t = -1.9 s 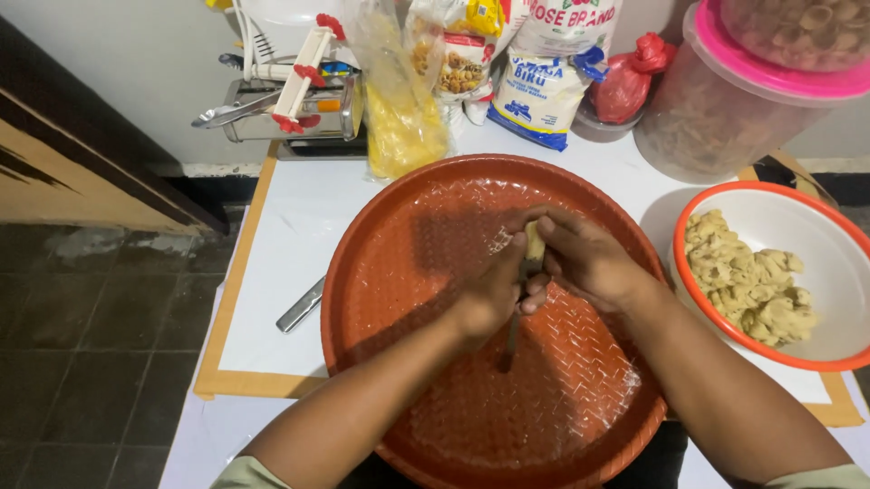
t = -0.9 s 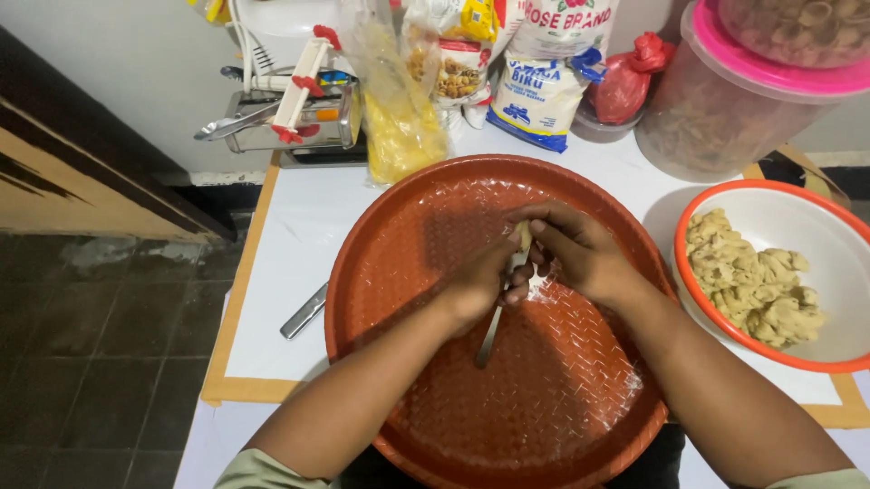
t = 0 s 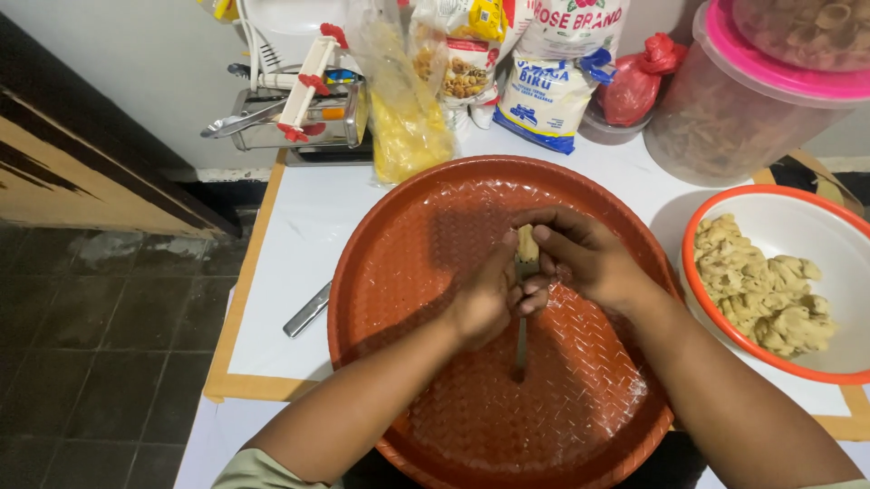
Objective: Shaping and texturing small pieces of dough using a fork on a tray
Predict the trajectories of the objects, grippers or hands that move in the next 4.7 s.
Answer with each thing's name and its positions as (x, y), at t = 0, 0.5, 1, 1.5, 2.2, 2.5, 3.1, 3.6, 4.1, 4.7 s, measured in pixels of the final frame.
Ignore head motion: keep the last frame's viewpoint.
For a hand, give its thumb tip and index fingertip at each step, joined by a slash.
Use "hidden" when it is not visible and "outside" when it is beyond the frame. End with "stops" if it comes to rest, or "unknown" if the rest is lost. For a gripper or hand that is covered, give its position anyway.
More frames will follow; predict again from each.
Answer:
metal fork: (523, 307) (526, 307) (524, 310) (518, 309) (516, 313) (521, 297) (520, 297) (531, 294) (526, 275) (514, 283)
small dough piece: (527, 243) (536, 249) (534, 251) (529, 247) (530, 249) (527, 238) (530, 243) (524, 230) (517, 216) (519, 228)
left hand: (513, 233)/(551, 264) (516, 236)/(556, 229) (511, 232)/(550, 227) (514, 224)/(552, 273) (532, 231)/(548, 267) (523, 234)/(547, 267) (539, 236)/(552, 256) (539, 236)/(551, 233) (511, 207)/(529, 224) (518, 209)/(524, 237)
right hand: (537, 231)/(514, 218) (539, 233)/(513, 227) (534, 235)/(511, 226) (529, 232)/(510, 225) (529, 230)/(511, 226) (529, 223)/(508, 223) (534, 223)/(515, 233) (529, 215)/(524, 218) (527, 232)/(525, 207) (513, 246)/(522, 211)

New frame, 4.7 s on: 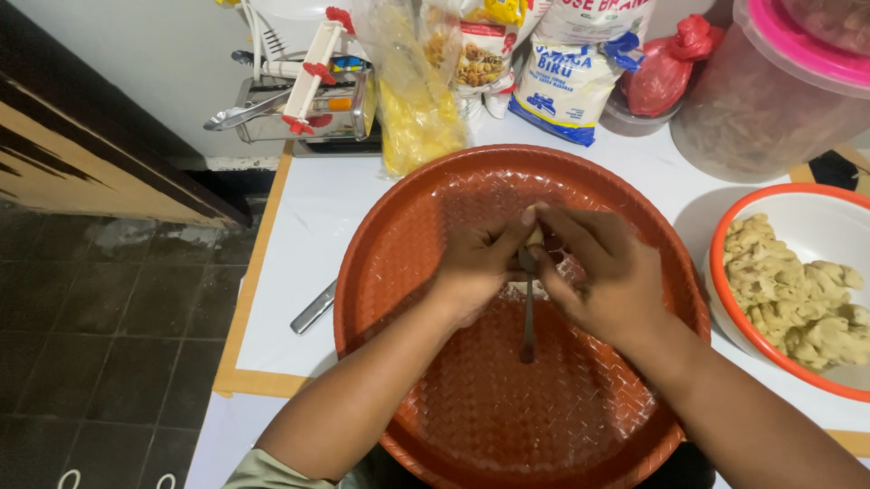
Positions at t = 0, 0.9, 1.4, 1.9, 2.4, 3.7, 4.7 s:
metal fork: (529, 288) (520, 288) (533, 280) (523, 248) (527, 249) (530, 244) (531, 251)
small dough piece: (536, 231) (516, 229) (522, 206) (521, 207) (523, 216) (528, 212) (530, 212)
left hand: (535, 210)/(540, 240) (512, 200)/(525, 225) (535, 206)/(541, 217) (512, 196)/(537, 224) (514, 212)/(527, 230) (545, 222)/(557, 234) (525, 215)/(540, 226)
right hand: (528, 249)/(540, 213) (510, 260)/(519, 198) (517, 257)/(549, 182) (518, 254)/(523, 201) (518, 259)/(536, 195) (527, 259)/(541, 193) (522, 259)/(552, 197)

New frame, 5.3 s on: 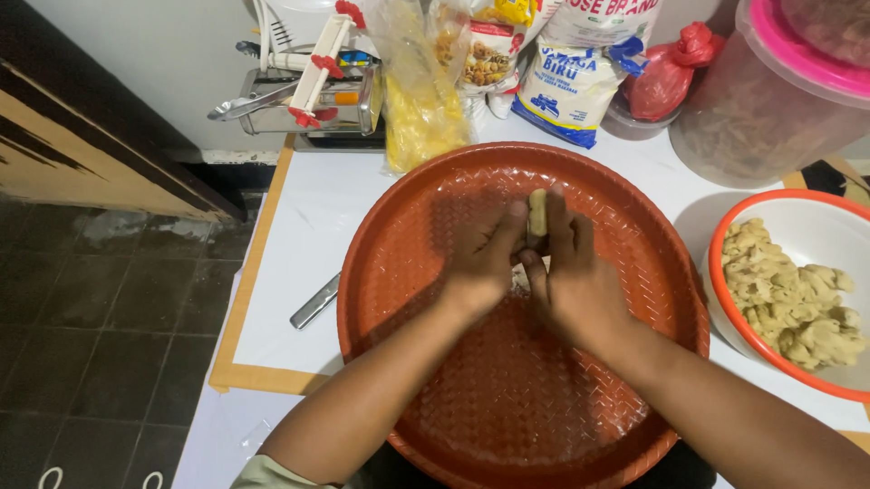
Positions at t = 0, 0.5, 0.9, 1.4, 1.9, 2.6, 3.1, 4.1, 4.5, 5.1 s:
metal fork: (536, 246) (533, 262) (537, 273) (542, 277) (550, 288) (546, 290) stops
small dough piece: (537, 213) (532, 209) (548, 218) (559, 221) (576, 218) (563, 213) (563, 217) (571, 221) stops
left hand: (513, 210)/(532, 216) (531, 227)/(546, 196) (542, 248)/(553, 189) (558, 266)/(563, 197) (560, 274)/(563, 208) (560, 268)/(564, 200) (560, 275)/(560, 202) (552, 280)/(531, 199) stops
right hand: (526, 256)/(554, 193) (525, 248)/(534, 195) (544, 242)/(555, 189) (548, 244)/(575, 189) (588, 209)/(599, 192) (574, 218)/(572, 208) (569, 223)/(569, 208) (573, 230)/(587, 221) (574, 226)/(582, 210) (575, 226)/(579, 205)

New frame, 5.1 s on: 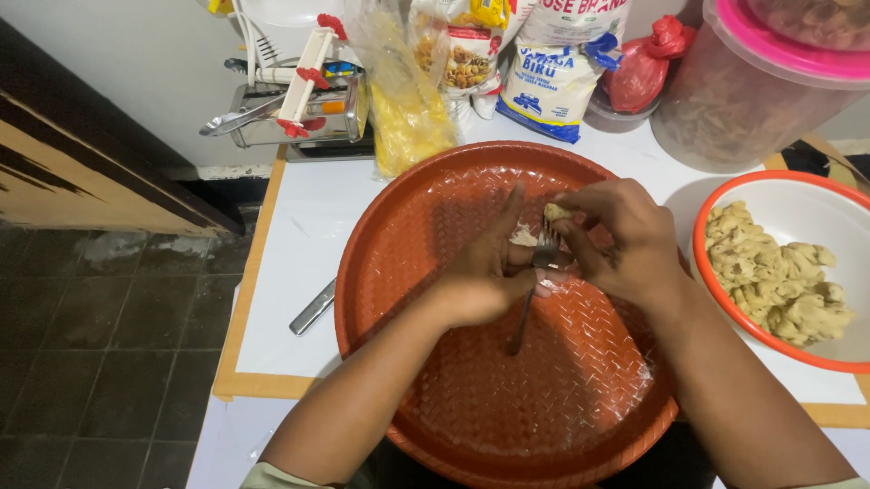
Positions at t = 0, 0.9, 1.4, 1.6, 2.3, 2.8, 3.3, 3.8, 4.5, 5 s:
metal fork: (533, 287) (541, 280) (542, 246) (528, 237) (485, 234) (487, 236) (487, 236) (486, 237) (467, 232) (423, 248)
small dough piece: (555, 213) (566, 211) (573, 194) (579, 190) (548, 221) (551, 222) (557, 220) (547, 225) (536, 202) (500, 187)
left hand: (539, 274)/(517, 192) (543, 280)/(525, 194) (540, 266)/(530, 183) (526, 257)/(540, 185) (550, 227)/(544, 210) (545, 223)/(545, 210) (549, 242)/(541, 218) (547, 229)/(548, 211) (514, 211)/(515, 190) (463, 220)/(471, 205)
right hand: (557, 219)/(558, 198) (562, 236)/(566, 203) (582, 193)/(571, 183) (595, 182)/(577, 182) (548, 249)/(550, 208) (551, 234)/(554, 210) (557, 223)/(563, 211) (544, 236)/(561, 211) (531, 223)/(545, 198) (504, 202)/(507, 184)

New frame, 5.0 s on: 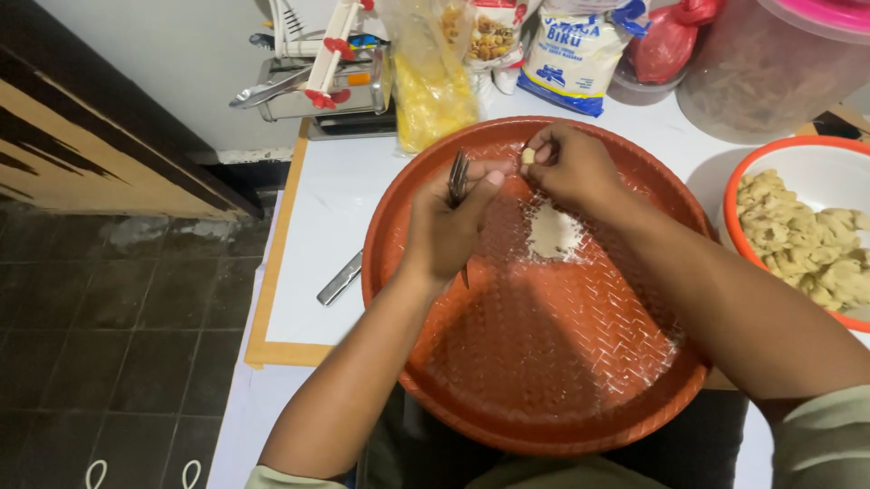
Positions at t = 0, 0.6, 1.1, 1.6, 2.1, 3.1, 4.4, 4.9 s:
metal fork: (458, 208) (457, 201) (464, 199) (521, 201) (528, 232) (524, 245) (486, 222) (519, 221)
small dough piece: hidden hidden hidden hidden hidden (858, 205) (587, 174) (593, 169)
left hand: (499, 178)/(507, 164) (495, 173)/(503, 162) (469, 171)/(476, 146) (519, 168)/(527, 167) (541, 194)/(549, 186) (541, 205)/(550, 198) (498, 179)/(510, 167) (542, 227)/(529, 232)
right hand: (531, 172)/(534, 153) (527, 165)/(530, 150) (540, 158)/(532, 143) (707, 92)/(700, 80) (751, 183)/(762, 194) (853, 201)/(856, 199) (586, 182)/(574, 167) (594, 182)/(588, 164)

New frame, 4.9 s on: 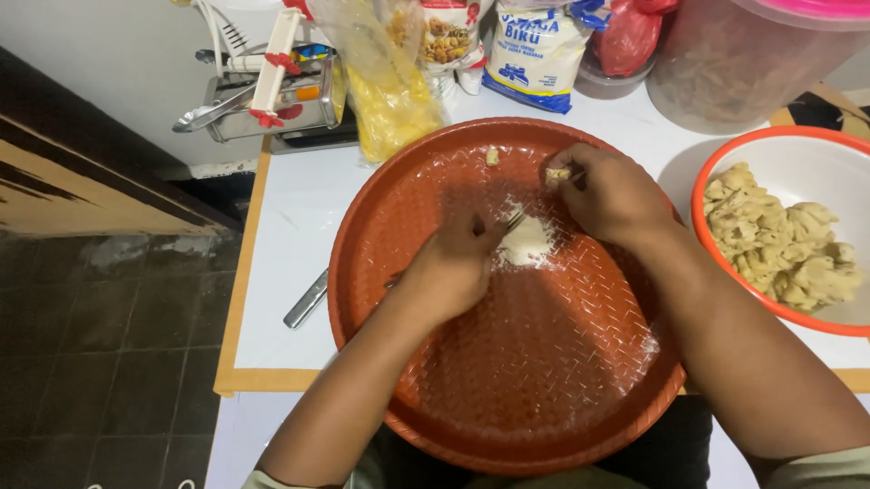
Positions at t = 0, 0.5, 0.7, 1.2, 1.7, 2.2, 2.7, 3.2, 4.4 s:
metal fork: (481, 235) (484, 256) (495, 236) (473, 201) (451, 202) (455, 209) (458, 210) (457, 213) (447, 208)
small dough piece: (557, 174) (554, 177) (556, 175) (518, 201) (497, 214) (501, 223) (498, 230) (502, 222) (515, 184)
left hand: (503, 242)/(494, 245) (485, 264)/(492, 266) (489, 250)/(501, 247) (485, 209)/(487, 201) (497, 215)/(491, 200) (495, 222)/(488, 215) (487, 226)/(478, 225) (477, 230)/(473, 232) (468, 205)/(460, 216)
right hand: (558, 188)/(552, 169) (553, 188)/(552, 171) (552, 187)/(550, 172) (525, 211)/(521, 190) (498, 224)/(493, 210) (498, 227)/(497, 218) (500, 231)/(503, 227) (509, 225)/(510, 214) (515, 184)/(515, 176)

